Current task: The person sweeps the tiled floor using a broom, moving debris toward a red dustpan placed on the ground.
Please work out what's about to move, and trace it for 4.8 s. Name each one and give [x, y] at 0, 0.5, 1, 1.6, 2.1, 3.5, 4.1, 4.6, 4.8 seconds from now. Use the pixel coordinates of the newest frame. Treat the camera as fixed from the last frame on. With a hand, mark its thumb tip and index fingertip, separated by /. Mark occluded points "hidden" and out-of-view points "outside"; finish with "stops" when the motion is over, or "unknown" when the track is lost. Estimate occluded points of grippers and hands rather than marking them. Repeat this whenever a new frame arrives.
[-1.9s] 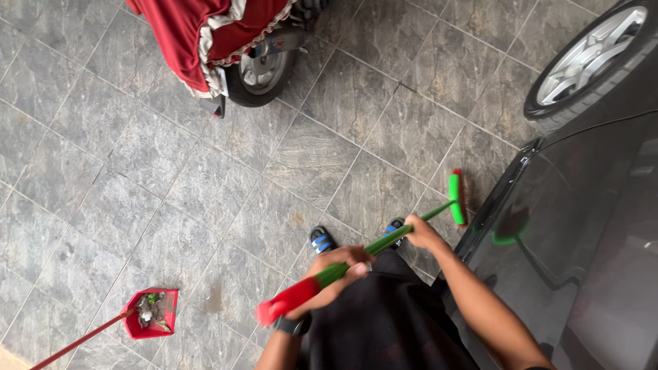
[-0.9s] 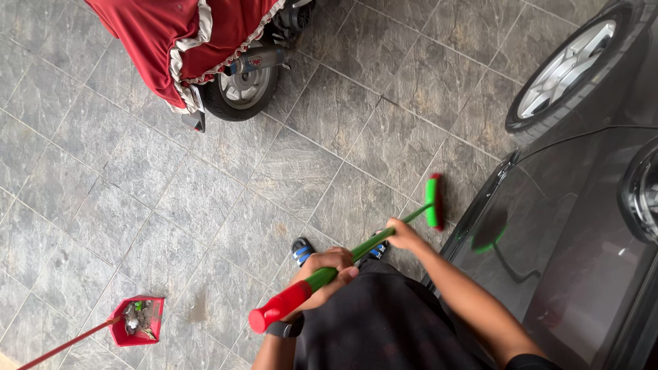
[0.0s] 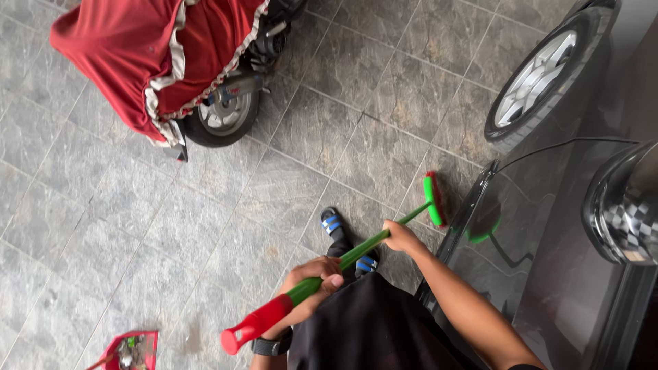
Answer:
green and red broom: [374, 241] [322, 223] [369, 222] [313, 192] [365, 189] [355, 177] [382, 179] [386, 203] [429, 209]
left hand: [341, 279]/[329, 287] [323, 292]/[295, 298] [329, 237]/[315, 245] [279, 247]/[251, 251] [342, 200]/[331, 204] [376, 222]/[353, 223] [375, 198]/[365, 213] [382, 244]/[363, 257] [413, 225]/[405, 234]
right hand: [377, 234]/[382, 232] [314, 223]/[327, 223] [376, 225]/[382, 225] [310, 198]/[319, 201] [364, 188]/[371, 193] [343, 184]/[349, 184] [374, 179]/[381, 176] [379, 210]/[383, 201] [420, 210]/[430, 209]

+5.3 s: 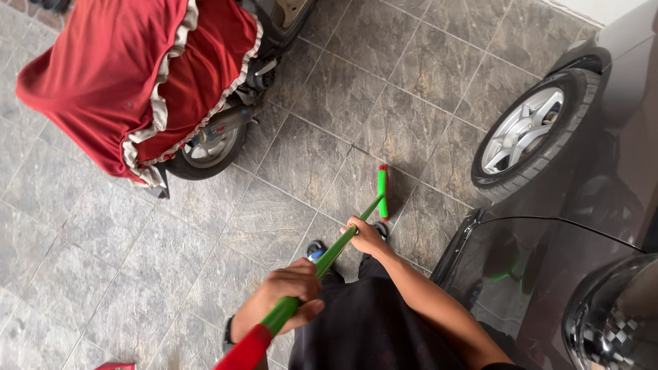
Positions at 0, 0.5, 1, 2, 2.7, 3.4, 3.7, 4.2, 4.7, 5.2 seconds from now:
green and red broom: [344, 239] [383, 241] [339, 233] [293, 249] [294, 264] [289, 270] [269, 259] [355, 230] [314, 209] [381, 206]
left hand: [322, 304]/[302, 305] [361, 265]/[352, 272] [282, 263]/[273, 266] [230, 316]/[211, 314] [276, 368]/[240, 366] [257, 334]/[233, 342] [245, 359]/[217, 362] [312, 257]/[306, 259] [294, 278]/[271, 277] [367, 223]/[354, 227]
right hand: [341, 230]/[350, 232] [378, 229]/[387, 227] [346, 234]/[351, 229] [299, 240]/[312, 242] [289, 249]/[302, 250] [292, 261]/[302, 259] [270, 247]/[280, 246] [360, 225]/[366, 222] [310, 204]/[318, 206] [372, 207]/[383, 209]

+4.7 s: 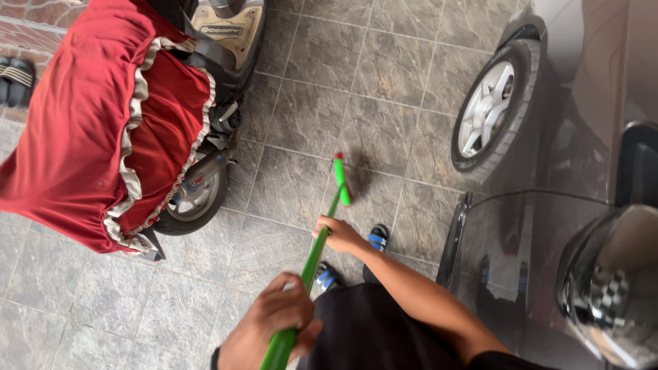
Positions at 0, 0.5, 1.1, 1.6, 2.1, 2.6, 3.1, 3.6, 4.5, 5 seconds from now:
green and red broom: [320, 243] [383, 219] [384, 192] [355, 165] [369, 130] [340, 102] [401, 89] [360, 42] [372, 6] [399, 23]
left hand: [319, 328]/[296, 334] [375, 248]/[363, 256] [368, 221]/[356, 229] [357, 168]/[341, 176] [346, 109]/[339, 112] [348, 95]/[328, 90] [391, 63]/[383, 65] [379, 11]/[361, 5] outside outside
right hand: [314, 234]/[322, 234] [375, 218]/[386, 218] [380, 196]/[382, 198] [345, 175]/[353, 178] [369, 154]/[375, 150] [329, 129]/[335, 130] [389, 119]/[397, 117] [341, 80]/[349, 84] [360, 55]/[368, 58] [381, 67]/[389, 71]

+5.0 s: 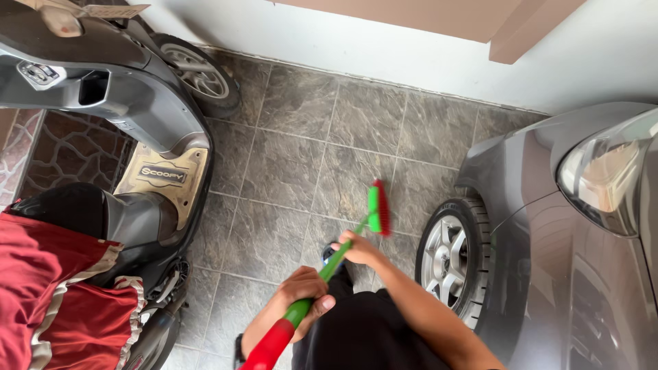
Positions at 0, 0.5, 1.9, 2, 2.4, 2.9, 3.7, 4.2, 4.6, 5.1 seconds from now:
green and red broom: [341, 252] [345, 231] [326, 231] [313, 229] [362, 221] [336, 197] [338, 173] [409, 170] [363, 169] [436, 175]
left hand: [336, 300]/[323, 304] [336, 299]/[321, 297] [325, 280]/[311, 290] [325, 291]/[301, 303] [342, 277]/[329, 283] [358, 247]/[336, 253] [357, 198]/[332, 207] [399, 189]/[386, 193] [370, 201]/[349, 206] [417, 190]/[415, 190]
right hand: [332, 245]/[341, 242] [345, 231]/[346, 225] [320, 225]/[330, 226] [304, 226]/[316, 225] [354, 222]/[364, 222] [324, 196]/[332, 197] [326, 181]/[335, 182] [397, 179]/[406, 178] [349, 178]/[361, 177] [427, 182]/[437, 181]

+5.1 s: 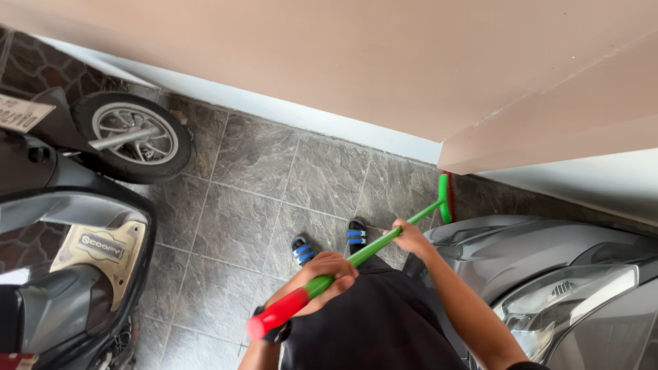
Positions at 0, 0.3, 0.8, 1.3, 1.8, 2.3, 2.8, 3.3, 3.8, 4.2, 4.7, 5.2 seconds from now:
green and red broom: [386, 239] [346, 241] [288, 253] [201, 296] [197, 294] [207, 229] [201, 304] [250, 268] [207, 316] [245, 305] [203, 334] [214, 349]
left hand: [352, 283]/[351, 280] [332, 302]/[318, 303] [237, 346]/[232, 352] outside outside [170, 309]/[180, 320] outside [210, 341]/[216, 357] outside outside outside outside
right hand: [382, 232]/[393, 231] [341, 231]/[352, 233] [296, 240]/[309, 236] [231, 269]/[241, 261] [221, 272]/[229, 262] [238, 215]/[235, 203] [237, 286]/[242, 271] [278, 249]/[279, 236] [246, 285]/[249, 271] [275, 279]/[277, 265] [242, 296]/[240, 287] [242, 321]/[244, 307]

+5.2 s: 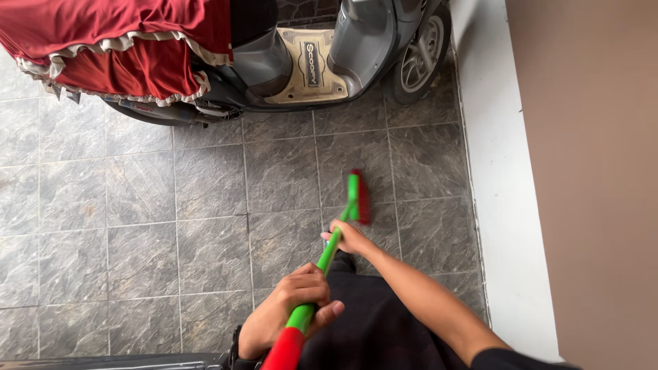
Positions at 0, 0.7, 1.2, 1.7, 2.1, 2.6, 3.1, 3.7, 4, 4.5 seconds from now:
green and red broom: [333, 243] [432, 239] [385, 249] [423, 228] [404, 236] [379, 216] [345, 243] [295, 256] [330, 249] [265, 263]
left hand: [339, 309]/[319, 310] [427, 286]/[418, 283] [415, 322]/[390, 321] [442, 279]/[425, 279] [441, 323]/[419, 331] [393, 269]/[383, 270] [329, 346]/[316, 337] [290, 349]/[264, 360] [289, 308]/[283, 310] [255, 366]/outside
right hand: [323, 233]/[333, 231] [425, 229]/[435, 216] [372, 243]/[380, 239] [412, 223]/[415, 208] [387, 231]/[393, 225] [370, 207]/[377, 200] [348, 229]/[359, 224] [302, 243]/[312, 237] [346, 238]/[355, 231] [278, 250]/[287, 242]

